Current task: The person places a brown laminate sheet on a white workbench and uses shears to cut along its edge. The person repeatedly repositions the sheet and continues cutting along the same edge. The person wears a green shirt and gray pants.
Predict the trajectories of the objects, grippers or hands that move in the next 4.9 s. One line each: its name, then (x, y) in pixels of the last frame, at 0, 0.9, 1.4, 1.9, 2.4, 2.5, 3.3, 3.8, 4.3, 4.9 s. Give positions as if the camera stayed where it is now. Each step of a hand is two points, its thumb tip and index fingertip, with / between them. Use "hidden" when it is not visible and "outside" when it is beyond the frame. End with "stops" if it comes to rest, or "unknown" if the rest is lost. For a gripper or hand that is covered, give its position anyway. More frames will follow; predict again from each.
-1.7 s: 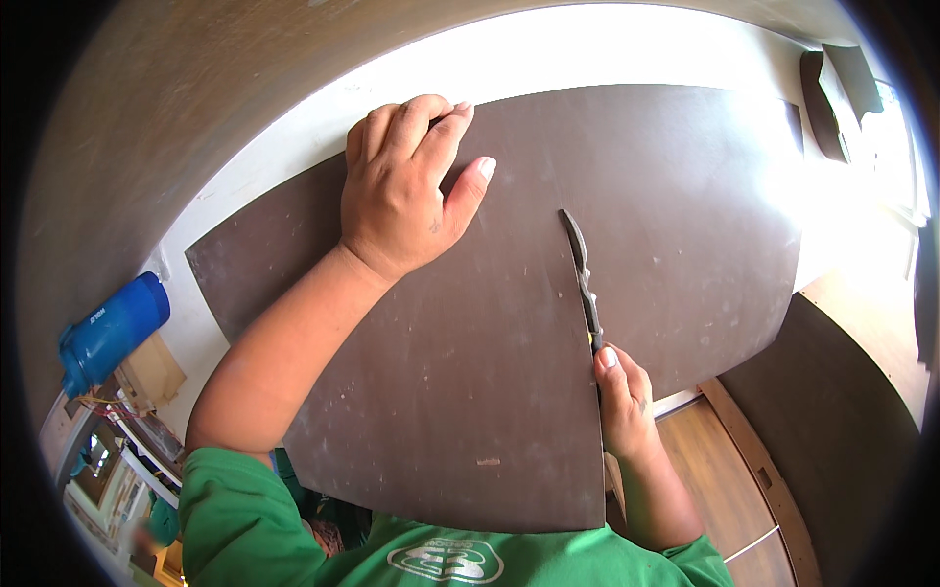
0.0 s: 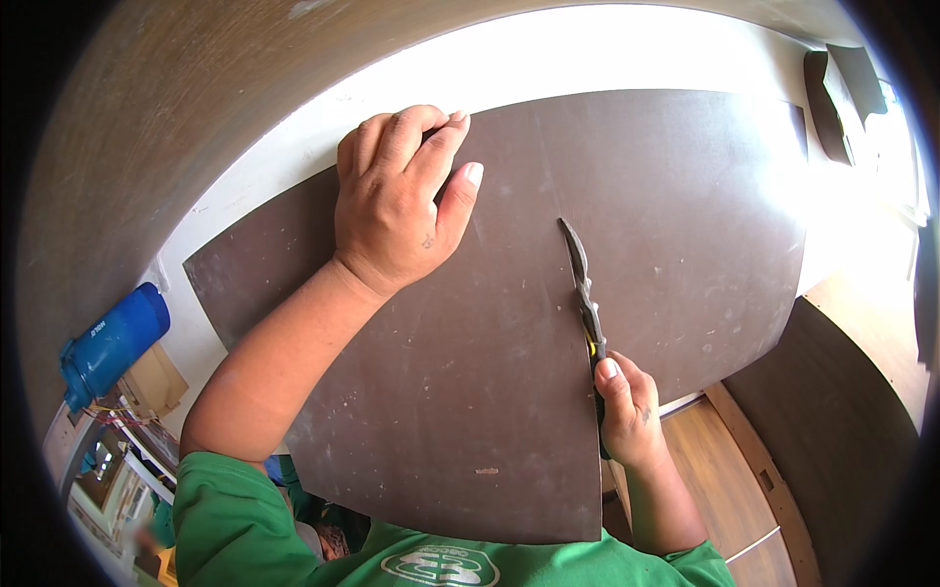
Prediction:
metal shears with black and yellow handles: (590, 321) (591, 311) (590, 307) (589, 305) (589, 301) (589, 300) (586, 292) (587, 291) (586, 286) (585, 282)
right hand: (603, 357)/(593, 391) (599, 349)/(592, 381) (599, 346)/(592, 380) (598, 342)/(592, 377) (597, 338)/(591, 373) (597, 339)/(590, 373) (597, 331)/(588, 368) (595, 329)/(590, 368) (596, 325)/(589, 361) (596, 318)/(590, 358)

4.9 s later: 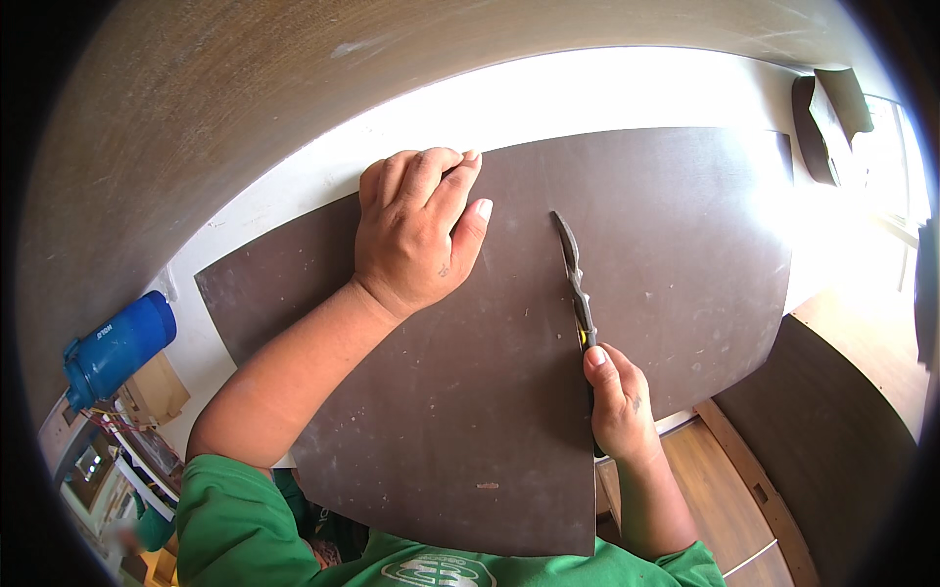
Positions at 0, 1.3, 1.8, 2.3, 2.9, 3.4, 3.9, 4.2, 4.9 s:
metal shears with black and yellow handles: (582, 311) (581, 303) (581, 299) (582, 298) (581, 294) (580, 288) (579, 284) (579, 280) (578, 275)
right hand: (592, 344)/(587, 381) (590, 336)/(585, 375) (592, 332)/(586, 371) (592, 332)/(585, 371) (591, 327)/(588, 367) (592, 322)/(586, 364) (590, 317)/(584, 359) (590, 313)/(584, 357) (589, 308)/(584, 353)

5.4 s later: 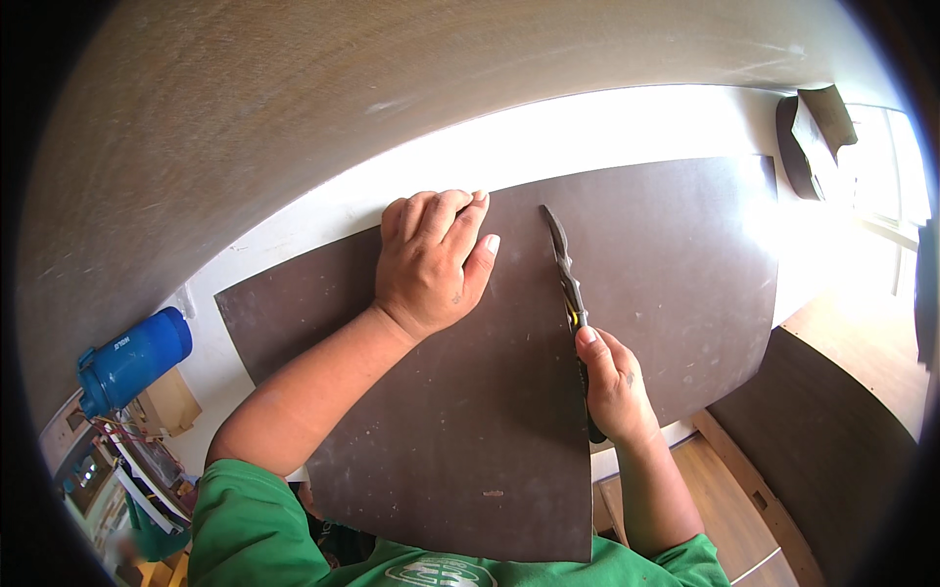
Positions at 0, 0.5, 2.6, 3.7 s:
metal shears with black and yellow handles: (573, 296) (573, 293) (573, 279) (572, 273)
right hand: (584, 324)/(581, 366) (584, 320)/(579, 361) (583, 308)/(572, 345) (582, 299)/(572, 339)

